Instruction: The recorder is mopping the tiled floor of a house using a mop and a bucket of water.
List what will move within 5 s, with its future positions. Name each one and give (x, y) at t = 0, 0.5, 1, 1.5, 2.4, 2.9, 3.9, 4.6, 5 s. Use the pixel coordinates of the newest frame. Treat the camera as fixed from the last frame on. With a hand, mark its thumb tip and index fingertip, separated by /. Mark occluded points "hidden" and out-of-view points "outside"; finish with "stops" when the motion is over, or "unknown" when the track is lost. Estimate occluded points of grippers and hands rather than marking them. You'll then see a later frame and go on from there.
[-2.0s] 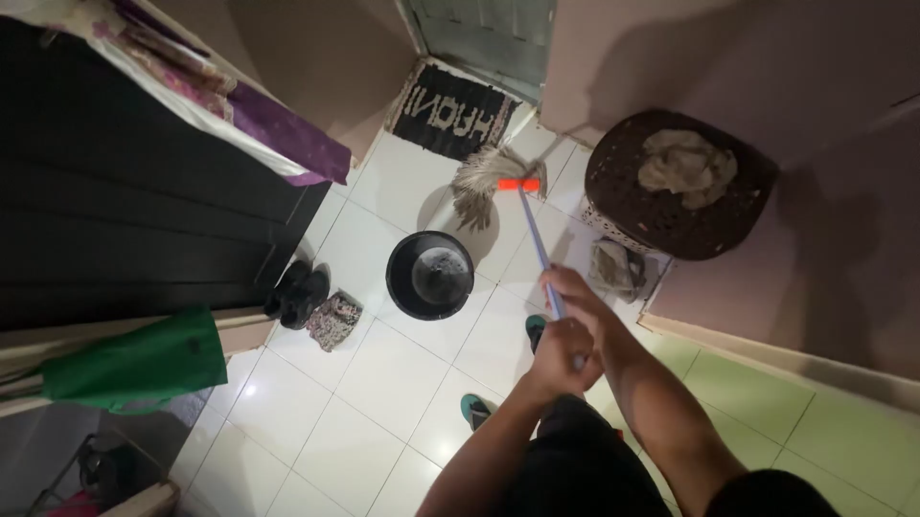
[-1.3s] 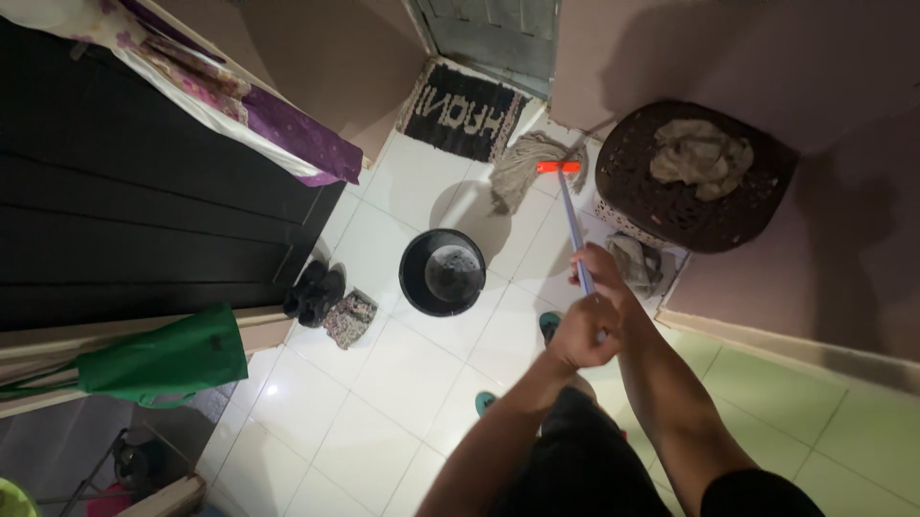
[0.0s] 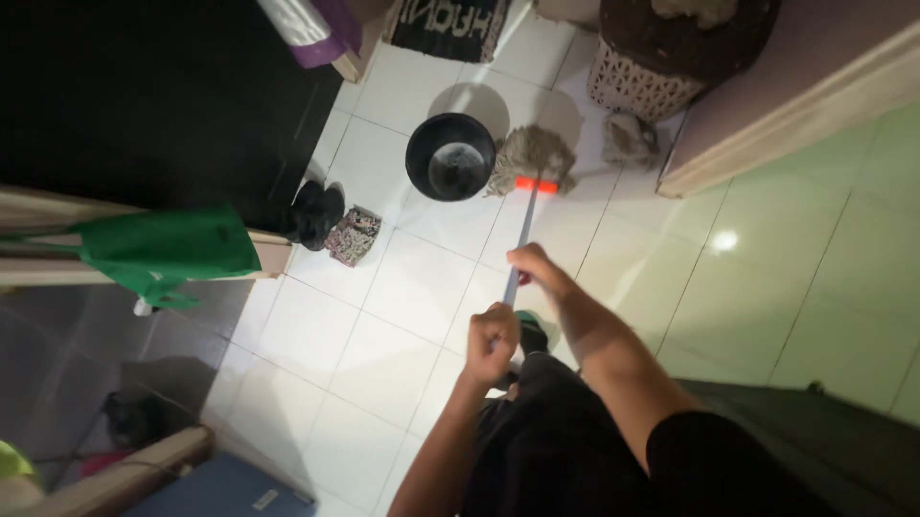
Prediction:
string mop with orange clamp and pale blue handle: (530, 210) (520, 273) (506, 336) (542, 285) (572, 286) (520, 383) (560, 327) outside outside
left hand: (514, 335)/(501, 343) (484, 429)/(477, 438) outside (505, 450)/(501, 460) (556, 455)/(549, 460) outside (558, 487)/(557, 494) outside outside
right hand: (508, 254)/(511, 262) (494, 316)/(498, 328) (478, 376)/(495, 368) (517, 319)/(520, 324) (558, 319)/(561, 318) (503, 397)/(506, 406) (563, 350)/(565, 350) outside outside

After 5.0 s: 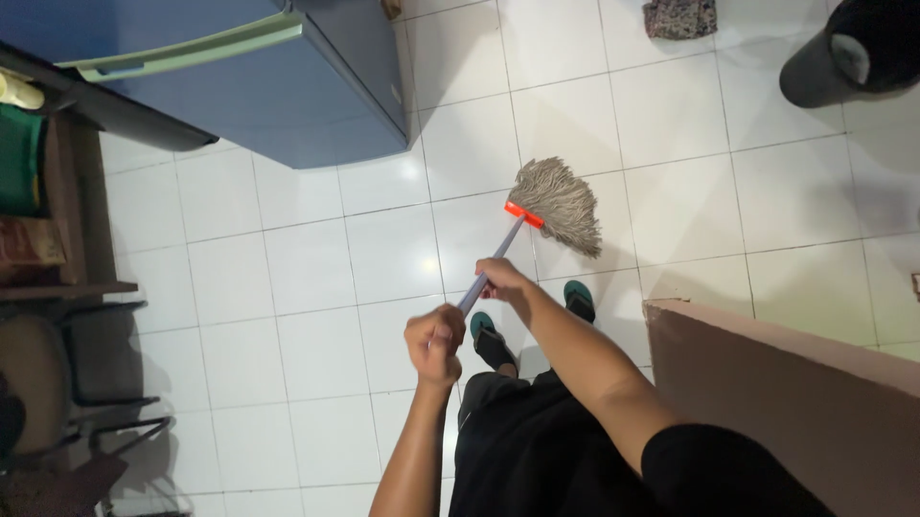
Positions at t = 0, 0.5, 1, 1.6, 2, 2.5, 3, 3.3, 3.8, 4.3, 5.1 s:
string mop with orange clamp and pale blue handle: (512, 234) (653, 215) (573, 203) (421, 252) (562, 238) (563, 271) (311, 329) (247, 370) (384, 311) (222, 322) (62, 399)
left hand: (440, 328)/(444, 349) (568, 281)/(574, 304) (502, 345)/(509, 361) (354, 418)/(365, 434) (451, 343)/(462, 356) (456, 372)/(469, 387) outside outside (261, 418)/(275, 419) (86, 469)/(96, 481) outside
right hand: (475, 268)/(479, 272) (589, 247)/(592, 251) (519, 265)/(525, 270) (405, 316)/(412, 320) (520, 273)/(523, 280) (527, 297)/(530, 299) (343, 368)/(350, 370) (280, 402)/(287, 405) (391, 330)/(395, 337) (259, 353)/(264, 359) (116, 440)/(124, 448)

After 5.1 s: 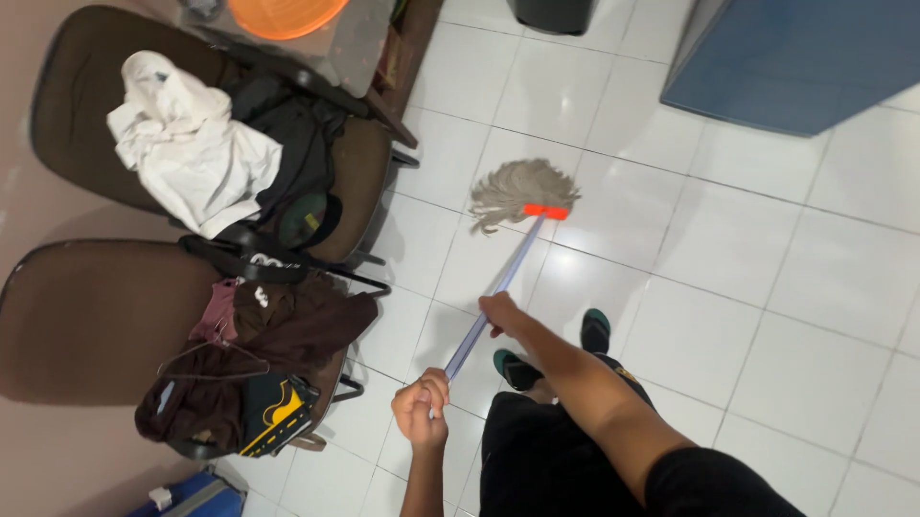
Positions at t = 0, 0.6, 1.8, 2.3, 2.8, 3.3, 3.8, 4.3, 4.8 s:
string mop with orange clamp and pale blue handle: (528, 241) (778, 269) (441, 185) (654, 317) (499, 282) (336, 298) (520, 360) (565, 415) (359, 389)
left hand: (426, 394)/(433, 413) (618, 300)/(632, 306) (317, 320)/(324, 337) (484, 349)/(485, 373) (355, 405)/(364, 415) (217, 456)/(226, 470) (358, 469)/(361, 492) outside outside
right hand: (479, 305)/(484, 316) (666, 284)/(661, 294) (401, 255)/(427, 254) (569, 325)/(569, 332) (448, 329)/(468, 332) (317, 352)/(339, 347) (462, 379)/(481, 379) (498, 421)/(513, 420) (328, 432)/(358, 423)

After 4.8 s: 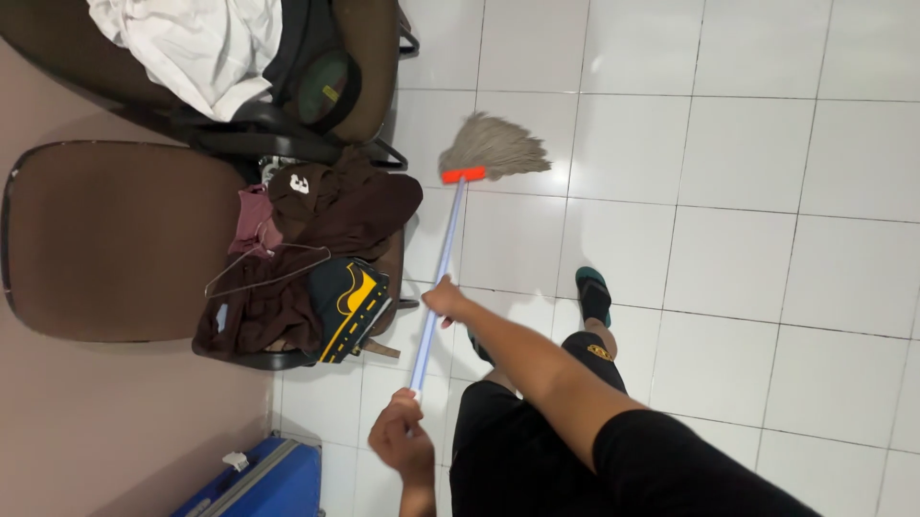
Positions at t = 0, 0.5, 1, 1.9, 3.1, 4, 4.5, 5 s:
string mop with orange clamp and pale blue handle: (456, 214) (575, 176) (618, 137) (642, 115) (659, 91) (571, 160) (468, 258) (618, 283)
left hand: (395, 409)/(412, 420) (482, 343)/(485, 363) (581, 325)/(589, 346) (622, 222)/(635, 237) (643, 234)/(651, 261) (518, 365)/(534, 361) (424, 460)/(437, 480) (574, 483)/(575, 503)
right hand: (422, 295)/(446, 287) (515, 257)/(537, 252) (568, 238)/(586, 235) (580, 188)/(581, 196) (593, 186)/(595, 196) (526, 255)/(547, 238) (440, 335)/(462, 313) (559, 337)/(564, 330)

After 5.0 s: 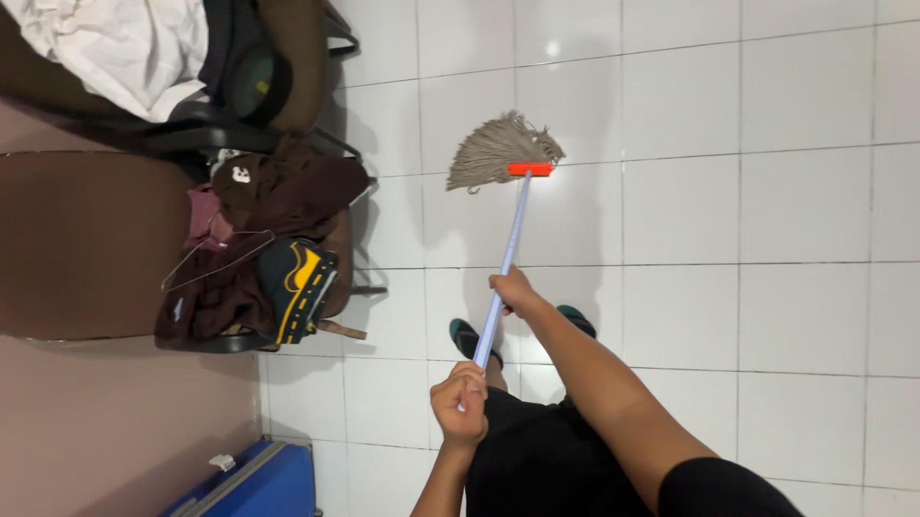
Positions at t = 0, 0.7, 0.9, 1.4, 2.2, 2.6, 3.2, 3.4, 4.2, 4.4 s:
string mop with orange clamp and pale blue handle: (520, 208) (496, 261) (409, 286) (381, 322) (627, 314) (423, 380) (469, 302) (503, 204) (536, 69) (535, 83)
left hand: (471, 385)/(472, 402) (431, 464)/(443, 480) (381, 497)/(395, 516) outside (504, 480)/(525, 493) outside (429, 500)/outside (487, 380)/(493, 401) (546, 223)/(556, 250) (552, 238)/(566, 258)
right hand: (489, 280)/(498, 276) (472, 331)/(489, 320) (413, 357)/(433, 335) (381, 393)/(401, 372) (556, 367)/(579, 357) (416, 437)/(439, 417) (460, 357)/(473, 354) (494, 272)/(505, 268) (534, 170)/(543, 173) (537, 184)/(547, 180)

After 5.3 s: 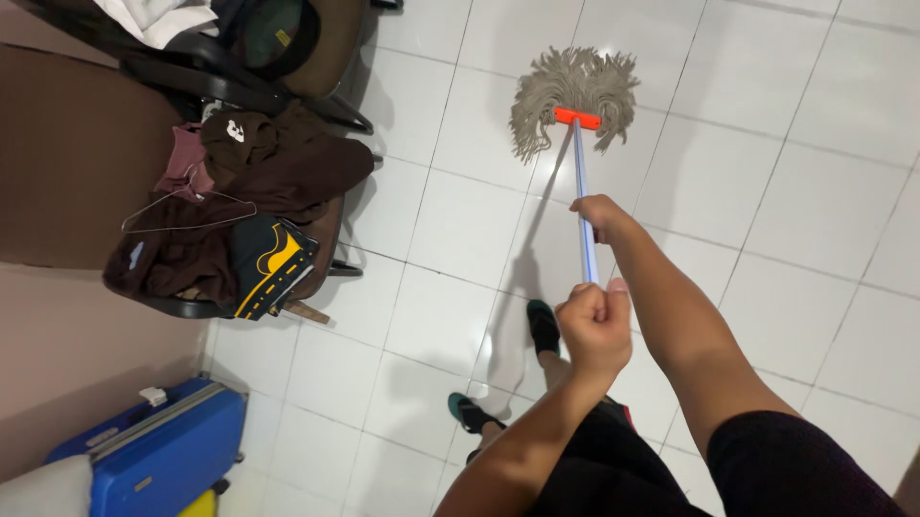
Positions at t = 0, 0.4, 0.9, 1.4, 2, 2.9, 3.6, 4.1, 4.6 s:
string mop with orange clamp and pale blue handle: (579, 154) (566, 185) (559, 188) (486, 380) outside (380, 467) (389, 506) outside (346, 515)
left hand: (619, 284)/(598, 321) (632, 357)/(606, 393) (556, 379)/(539, 409) outside outside outside outside outside outside
right hand: (571, 204)/(578, 213) (573, 243)/(574, 250) (547, 261)/(549, 262) (473, 389)/(473, 397) (486, 485)/(488, 490) (382, 455)/(388, 461) (361, 493)/(366, 506) outside outside

